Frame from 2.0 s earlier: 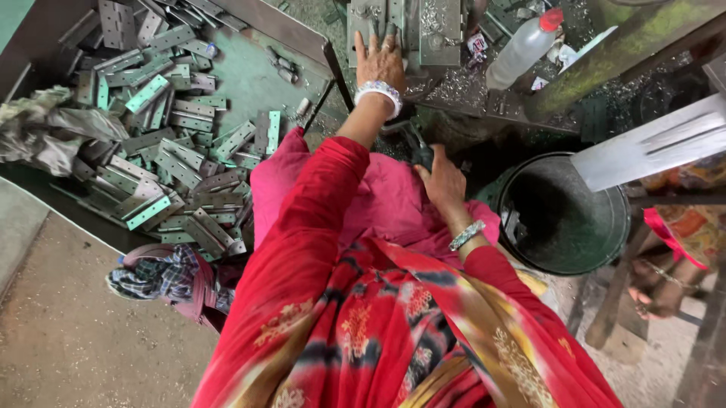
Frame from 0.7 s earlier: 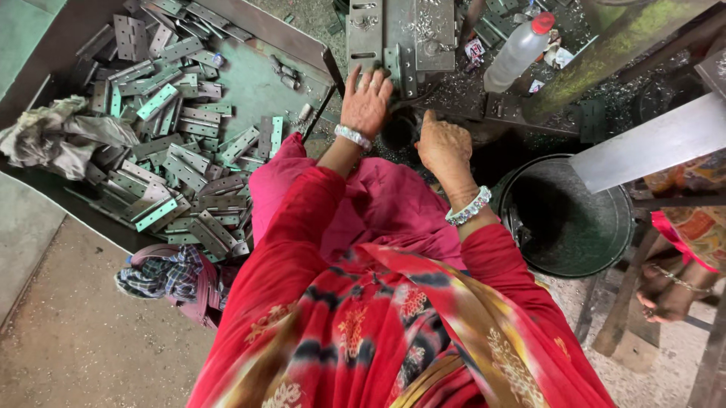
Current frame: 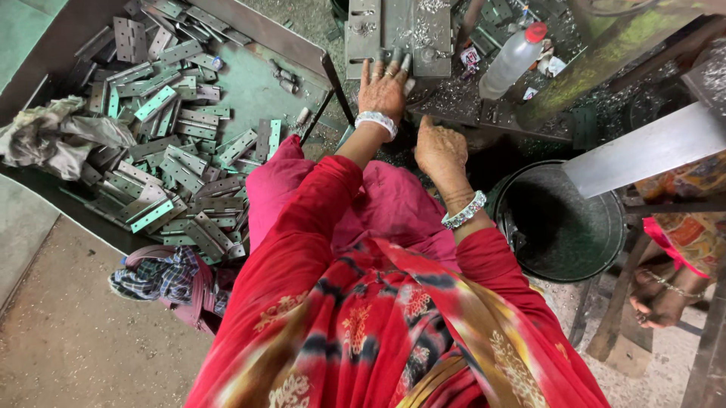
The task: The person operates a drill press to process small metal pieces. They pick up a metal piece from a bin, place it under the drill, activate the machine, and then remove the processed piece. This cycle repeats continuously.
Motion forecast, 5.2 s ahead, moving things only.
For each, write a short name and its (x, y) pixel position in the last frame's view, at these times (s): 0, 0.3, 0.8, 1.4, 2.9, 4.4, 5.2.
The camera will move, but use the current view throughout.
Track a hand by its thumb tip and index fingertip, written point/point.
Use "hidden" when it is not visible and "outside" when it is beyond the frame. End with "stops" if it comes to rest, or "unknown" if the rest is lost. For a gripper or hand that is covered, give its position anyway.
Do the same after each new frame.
steel hinge with holes: (394, 59) (390, 57) (400, 50) (398, 44) hidden hidden hidden
steel hinge with holes: (269, 138) (269, 138) (269, 138) (269, 138) hidden (392, 39) (391, 39)
left hand: (408, 81)/(401, 56) (395, 77)/(390, 61) (399, 77)/(390, 67) (391, 62)/(391, 47) unknown
right hand: (414, 148)/(428, 128) (417, 148)/(429, 128) (418, 153)/(430, 136) (414, 162)/(431, 141) (415, 152)/(425, 126) (413, 164)/(430, 146) (419, 159)/(438, 140)

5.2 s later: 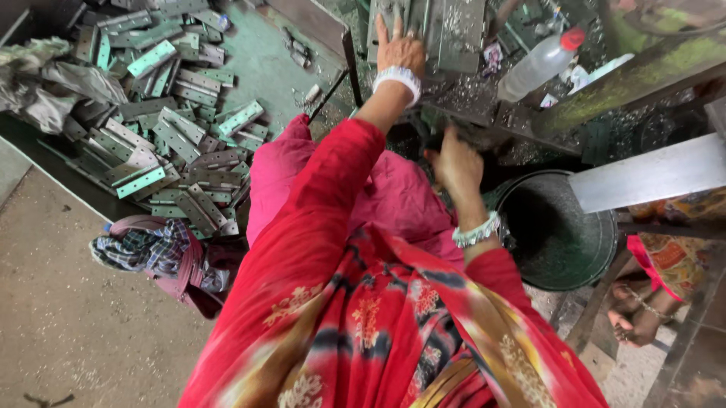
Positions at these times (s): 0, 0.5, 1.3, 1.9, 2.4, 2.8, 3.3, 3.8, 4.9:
bent metal lever with black grip: (425, 131) (426, 123) (424, 137) (425, 127) (427, 130) (423, 153) (420, 153) (428, 140) (421, 122)
steel hinge with holes: (422, 25) (425, 17) (421, 6) outside (420, 47) (420, 33) (417, 29) (424, 25) (404, 10)
left hand: (412, 54)/(416, 37) (416, 42)/(418, 18) (416, 44)/(419, 9) (438, 35)/(439, 12) (421, 75)/(413, 59) (427, 61)/(418, 44) (419, 65)/(416, 41) (421, 48)/(418, 21) (414, 29)/(413, 11)
right hand: (427, 154)/(449, 136) (429, 154)/(449, 138) (422, 164)/(440, 147) (424, 148)/(442, 129) (424, 154)/(444, 127) (419, 174)/(439, 156) (416, 174)/(433, 155) (421, 163)/(439, 142) (422, 148)/(439, 127)

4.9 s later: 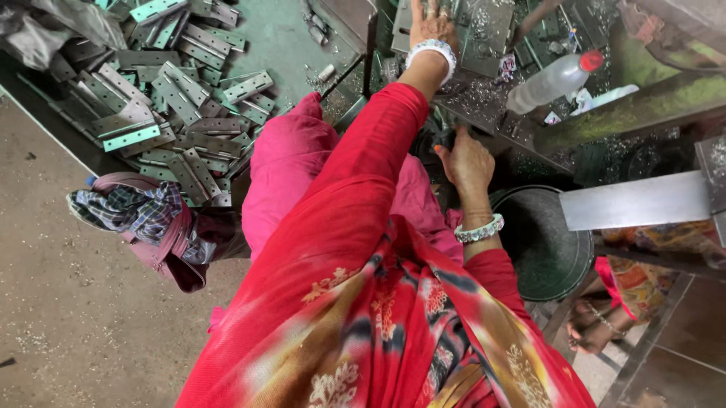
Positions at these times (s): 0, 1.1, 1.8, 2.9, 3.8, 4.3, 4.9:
bent metal lever with black grip: (440, 127) (443, 110) (470, 103) (441, 134) (432, 150) (432, 151) (436, 143)
steel hinge with holes: (247, 86) (264, 75) (472, 131) (452, 57) (453, 34) (456, 25) (458, 21)
left hand: (449, 32)/(451, 14) (275, 83)/(271, 75) (472, 116)/(458, 101) (446, 88)/(434, 75) (449, 60)/(445, 37) (450, 66)/(447, 44) (447, 54)/(445, 34)
right hand: (437, 153)/(457, 135) (442, 123)/(465, 110) (457, 130)/(467, 121) (429, 155)/(463, 125) (422, 173)/(445, 157) (424, 173)/(445, 159) (431, 160)/(452, 147)

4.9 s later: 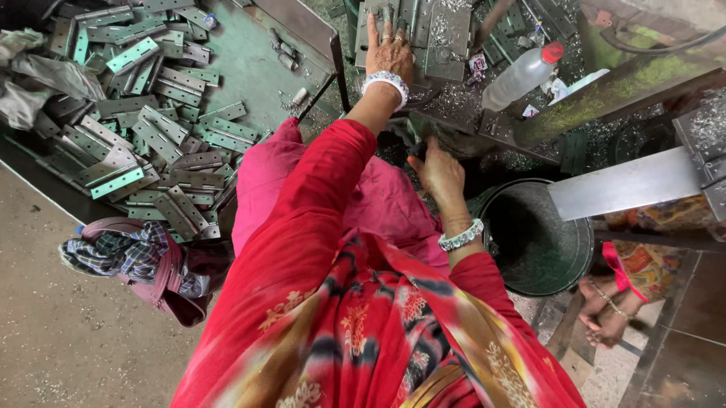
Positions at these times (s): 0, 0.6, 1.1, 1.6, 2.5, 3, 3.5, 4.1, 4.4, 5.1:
steel hinge with holes: (412, 23) (421, 10) (404, 62) (426, 22) (417, 47) (417, 54) (415, 39) (410, 34) (416, 30) (414, 13)
left hand: (412, 55)/(407, 37) (415, 41)/(414, 15) (405, 100)/(398, 76) (442, 42)/(443, 23) (428, 67)/(411, 46) (414, 76)/(406, 72) (416, 61)/(410, 41) (415, 57)/(408, 29) (415, 61)/(408, 39) (416, 45)/(407, 25)
right hand: (411, 159)/(430, 144) (413, 162)/(430, 146) (410, 159)/(427, 144) (410, 155)/(432, 129) (413, 159)/(431, 140) (410, 159)/(430, 139) (408, 172)/(427, 153) (404, 169)/(425, 153) (412, 163)/(431, 149) (413, 167)/(434, 152)

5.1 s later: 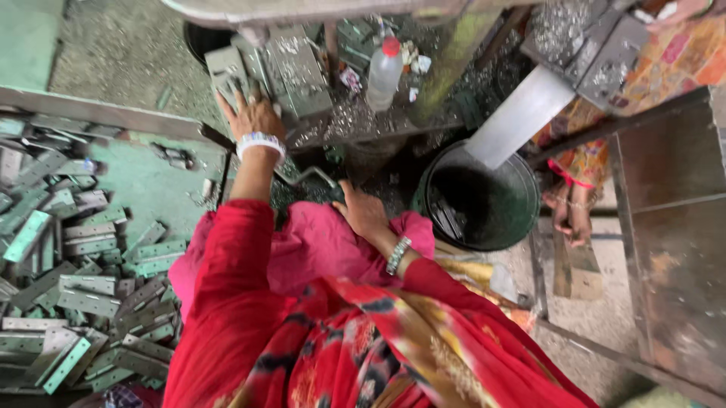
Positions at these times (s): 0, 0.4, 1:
bent metal lever with black grip: (326, 179) (328, 183) (313, 158)
left hand: (276, 104)/(261, 93) (274, 98)/(262, 86) (200, 239)/(179, 229)
right hand: (332, 200)/(342, 177) (333, 204)/(342, 182) (318, 166)/(329, 154)

